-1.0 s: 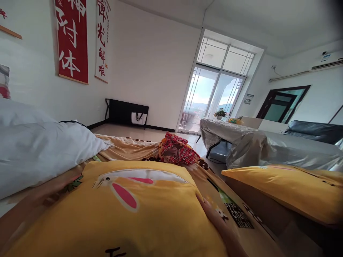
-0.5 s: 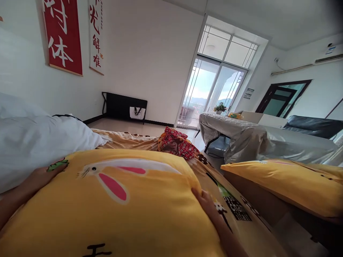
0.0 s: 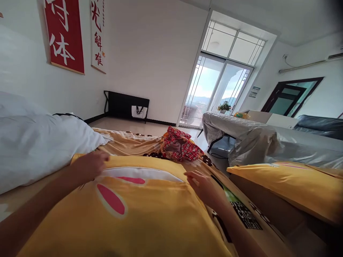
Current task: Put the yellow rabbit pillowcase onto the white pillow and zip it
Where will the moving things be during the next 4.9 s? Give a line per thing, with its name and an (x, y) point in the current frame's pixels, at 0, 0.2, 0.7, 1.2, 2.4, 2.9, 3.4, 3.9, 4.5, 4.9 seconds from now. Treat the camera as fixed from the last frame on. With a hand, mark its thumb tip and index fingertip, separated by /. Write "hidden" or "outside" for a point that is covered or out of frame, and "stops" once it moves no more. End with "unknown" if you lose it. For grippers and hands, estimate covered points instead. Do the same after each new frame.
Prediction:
yellow rabbit pillowcase: (131, 207) (126, 203) (133, 183) stops
white inner pillow: (137, 173) (114, 173) (108, 190) stops
right hand: (188, 180)/(183, 178) (159, 180)/(161, 186) (157, 200)/(160, 202) stops

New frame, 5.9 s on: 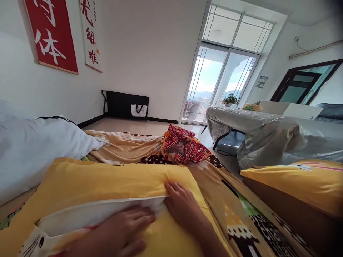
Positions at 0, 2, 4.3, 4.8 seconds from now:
yellow rabbit pillowcase: (121, 194) (125, 189) (122, 187) (121, 187)
white inner pillow: (86, 216) (99, 218) stops
left hand: (147, 245)/(161, 220) (187, 199)/(189, 187) (186, 186)/(191, 178) (192, 194)/(197, 189)
right hand: (169, 198)/(164, 189) (192, 191)/(181, 176) (205, 188)/(194, 181) (201, 188)/(192, 174)

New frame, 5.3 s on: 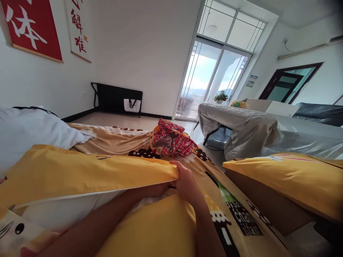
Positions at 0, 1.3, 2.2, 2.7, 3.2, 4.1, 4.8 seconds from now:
right hand: (176, 180)/(169, 164) (178, 178)/(172, 172) (176, 174)/(170, 168) (176, 174)/(170, 166) (178, 174)/(172, 173) (175, 170)/(169, 165) (176, 171)/(171, 166)

